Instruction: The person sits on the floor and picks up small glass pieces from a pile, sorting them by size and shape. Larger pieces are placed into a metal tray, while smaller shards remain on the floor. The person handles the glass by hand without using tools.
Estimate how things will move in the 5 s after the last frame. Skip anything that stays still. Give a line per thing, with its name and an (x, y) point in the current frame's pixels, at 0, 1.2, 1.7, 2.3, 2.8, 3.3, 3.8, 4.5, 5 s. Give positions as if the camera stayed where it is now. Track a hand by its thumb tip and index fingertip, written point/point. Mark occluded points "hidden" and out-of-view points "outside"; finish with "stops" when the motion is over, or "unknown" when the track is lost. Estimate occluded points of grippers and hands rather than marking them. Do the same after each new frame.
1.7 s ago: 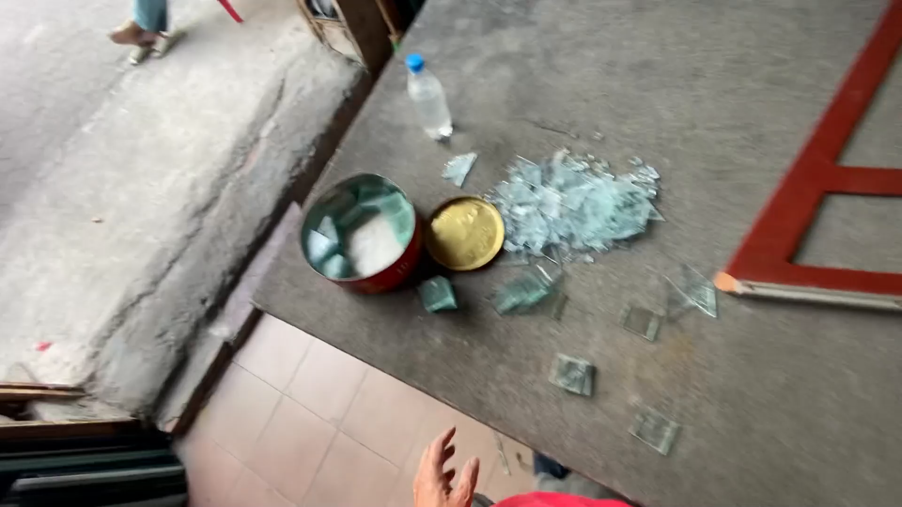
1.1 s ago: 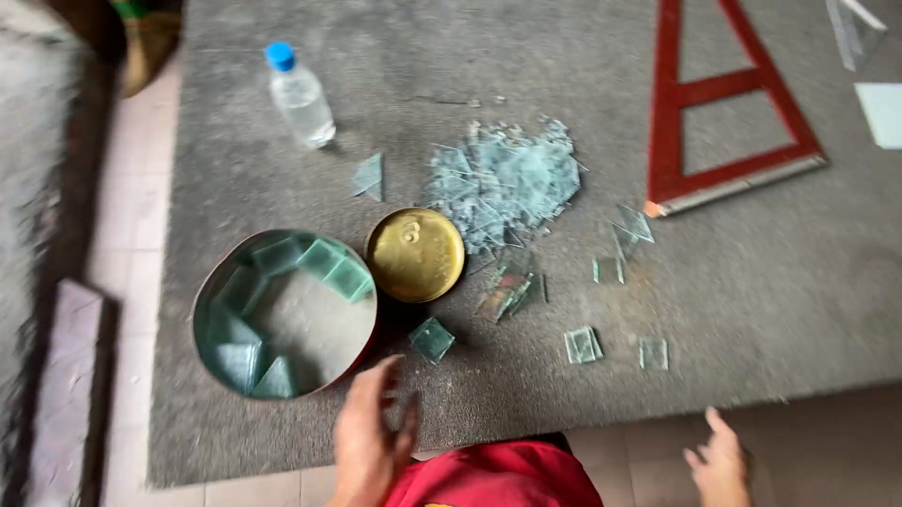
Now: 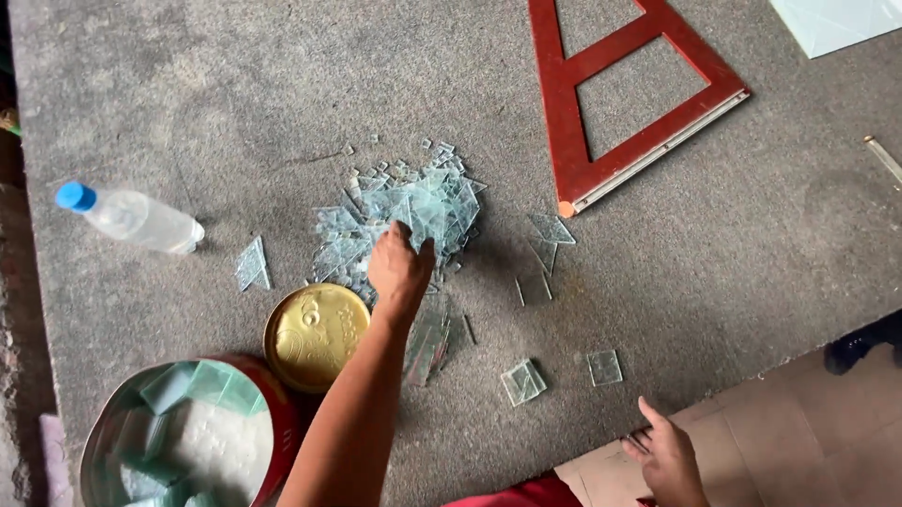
stack of diamond-shaped glass pieces: hidden (484, 205) (328, 205) (380, 263) (382, 258) (420, 334) (321, 457) (261, 444) (280, 421)
diamond-shaped glass piece: (551, 228) (551, 228) (551, 228) (551, 228) (551, 228) (512, 255) hidden hidden hidden
left hand: (433, 238)/(404, 234) (498, 211)/(471, 187) (345, 207)/(328, 194) (405, 270)/(375, 269) (412, 269)/(377, 264) (400, 319)/(410, 321) (300, 461)/(304, 463) (255, 466)/(244, 445) (252, 452)/(260, 452)

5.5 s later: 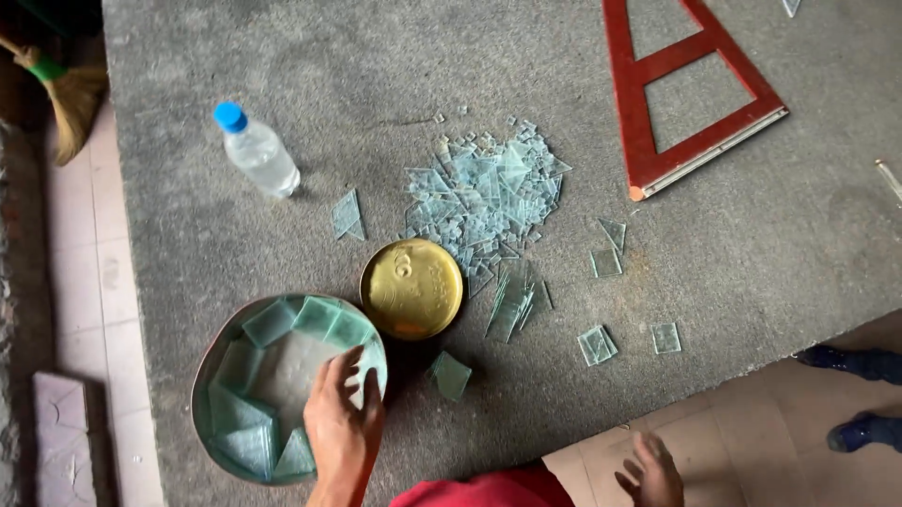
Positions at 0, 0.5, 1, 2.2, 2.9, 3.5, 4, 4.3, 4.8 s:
small bunch of diamond-shaped glass pieces: hidden (429, 179) (422, 177) (346, 227) (343, 203) (364, 231) (394, 315) (411, 344) (367, 422)
diamond-shaped glass piece: hidden hidden hidden (481, 196) (481, 196) (465, 219) (420, 294) hidden hidden
left hand: (374, 368)/(364, 344) (440, 211)/(433, 188) (418, 180)/(413, 179) (346, 190)/(343, 200) (363, 225)/(331, 215) (374, 211)/(343, 227) (399, 290)/(401, 288) (389, 324)/(412, 317) (343, 388)/(385, 380)
right hand: (640, 434)/(643, 433) (672, 427)/(634, 418) (655, 420)/(633, 420) (591, 455)/(604, 421) (500, 211)/(501, 200) (472, 233)/(475, 231) (431, 311)/(442, 304) (416, 359)/(427, 355) (370, 481)/(384, 413)

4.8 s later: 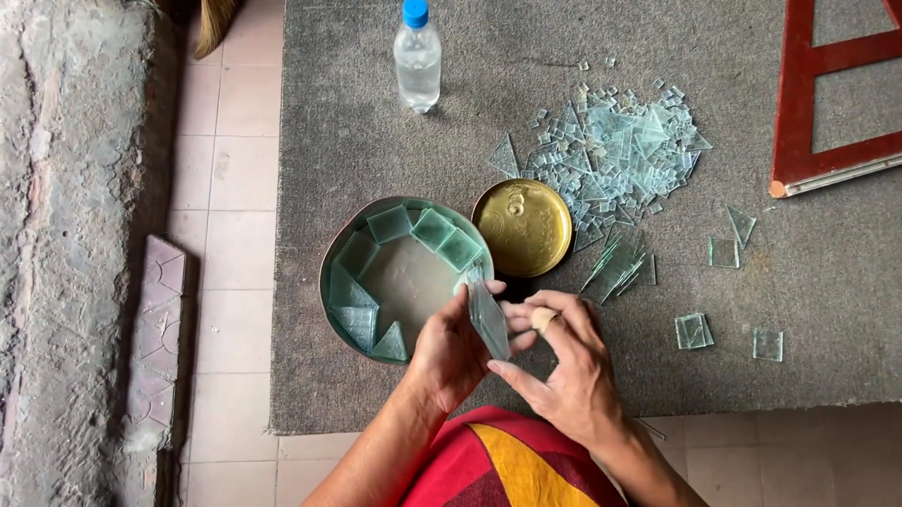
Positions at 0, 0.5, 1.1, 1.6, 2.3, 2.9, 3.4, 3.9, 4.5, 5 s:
stack of diamond-shaped glass pieces: (472, 276) (472, 276) (472, 276) (468, 291) (468, 288) (464, 295) (469, 293) (468, 293) (472, 285) (472, 285)
small bunch of diamond-shaped glass pieces: (488, 318) (508, 381) (436, 296) (460, 296) hidden hidden hidden hidden hidden hidden
left hand: (462, 287)/(503, 289) (512, 336)/(542, 361) (427, 300)/(428, 284) (453, 305)/(444, 284) (469, 303)/(446, 285) (446, 316)/(444, 314) (458, 310)/(452, 310) (459, 310)/(444, 279) (469, 301)/(445, 300) (512, 292)/(503, 262)
right hand: (491, 365)/(515, 310) (487, 428)/(504, 317) (543, 388)/(557, 301) (549, 386)/(563, 321) (553, 360)/(565, 312) (557, 362)/(566, 318) (554, 365)/(564, 321) (556, 365)/(565, 323) (582, 338)/(594, 303) (626, 184)/(645, 157)

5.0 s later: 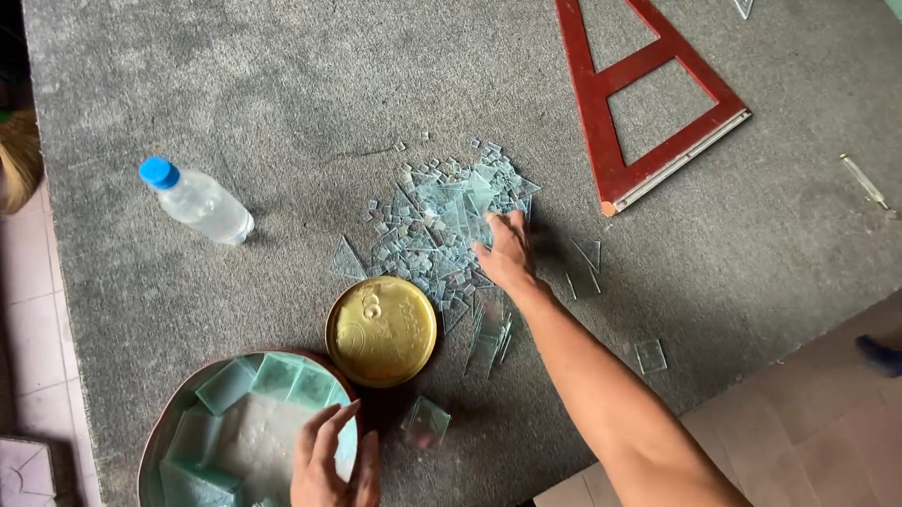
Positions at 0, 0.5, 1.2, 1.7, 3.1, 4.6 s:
clear pointed glass piece: hidden (531, 260) (529, 248) (504, 264) outside (171, 498)
clear angular glass pieces: hidden (452, 226) (396, 222) (331, 236) outside hidden
left hand: (372, 436)/(354, 404) (444, 241)/(450, 227) (403, 227)/(399, 224) (333, 235)/(330, 228) outside outside
right hand: (477, 252)/(486, 220) (528, 274)/(533, 268) (522, 246)/(523, 250) (505, 269)/(507, 268) outside outside/(174, 494)

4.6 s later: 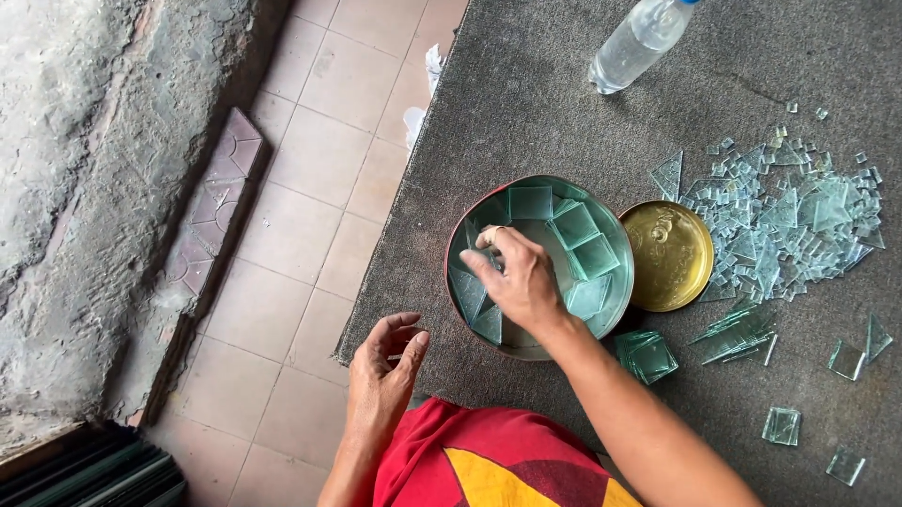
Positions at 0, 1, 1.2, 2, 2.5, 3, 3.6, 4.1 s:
stack of diamond-shaped glass pieces: (588, 296) (588, 296) (588, 296) (588, 296) (588, 296) (580, 295) (668, 362) (704, 414)
diamond-shaped glass piece: hidden hidden hidden (703, 208) (762, 244) (781, 298) (757, 376) (717, 416)
left hand: (425, 335)/(422, 321) (454, 303)/(442, 284) (506, 312)/(500, 285) (569, 282)/(572, 265) (573, 309)/(570, 296) (581, 306)/(563, 292) (687, 364)/(665, 332) (712, 406)/(711, 373)
right hand: (465, 258)/(482, 250) (697, 202)/(692, 191) (716, 193)/(720, 172) (700, 218)/(711, 204) (780, 255)/(787, 249) (797, 306)/(805, 300) (754, 399)/(769, 400) (705, 471)/(735, 452)

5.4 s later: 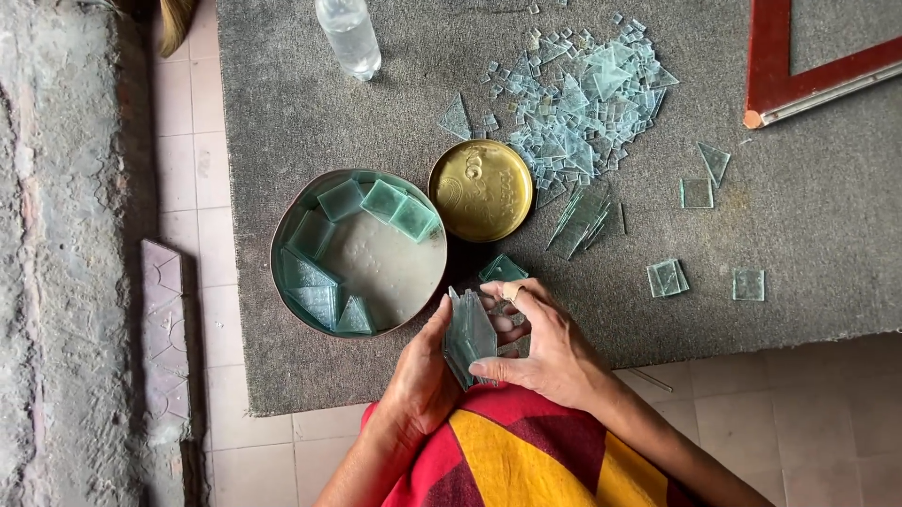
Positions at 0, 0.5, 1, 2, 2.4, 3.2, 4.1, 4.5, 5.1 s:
stack of diamond-shaped glass pieces: (469, 335) (476, 346) (471, 306) (414, 282) (422, 262) (419, 279) (425, 252) stops
left hand: (446, 294)/(500, 299) (472, 305)/(494, 304) (442, 281)/(474, 279) (421, 283)/(405, 265) (426, 272)/(410, 265) (424, 286)/(410, 289) (413, 268)/(401, 256) (464, 247)/(456, 224) (546, 132)/(549, 121)
right hand: (472, 374)/(482, 293) (470, 372)/(478, 301) (467, 328)/(479, 305) (553, 315)/(563, 281) (532, 316)/(538, 287) (536, 310)/(540, 285) (529, 309)/(534, 285) (621, 180)/(620, 184) (634, 140)/(642, 135)

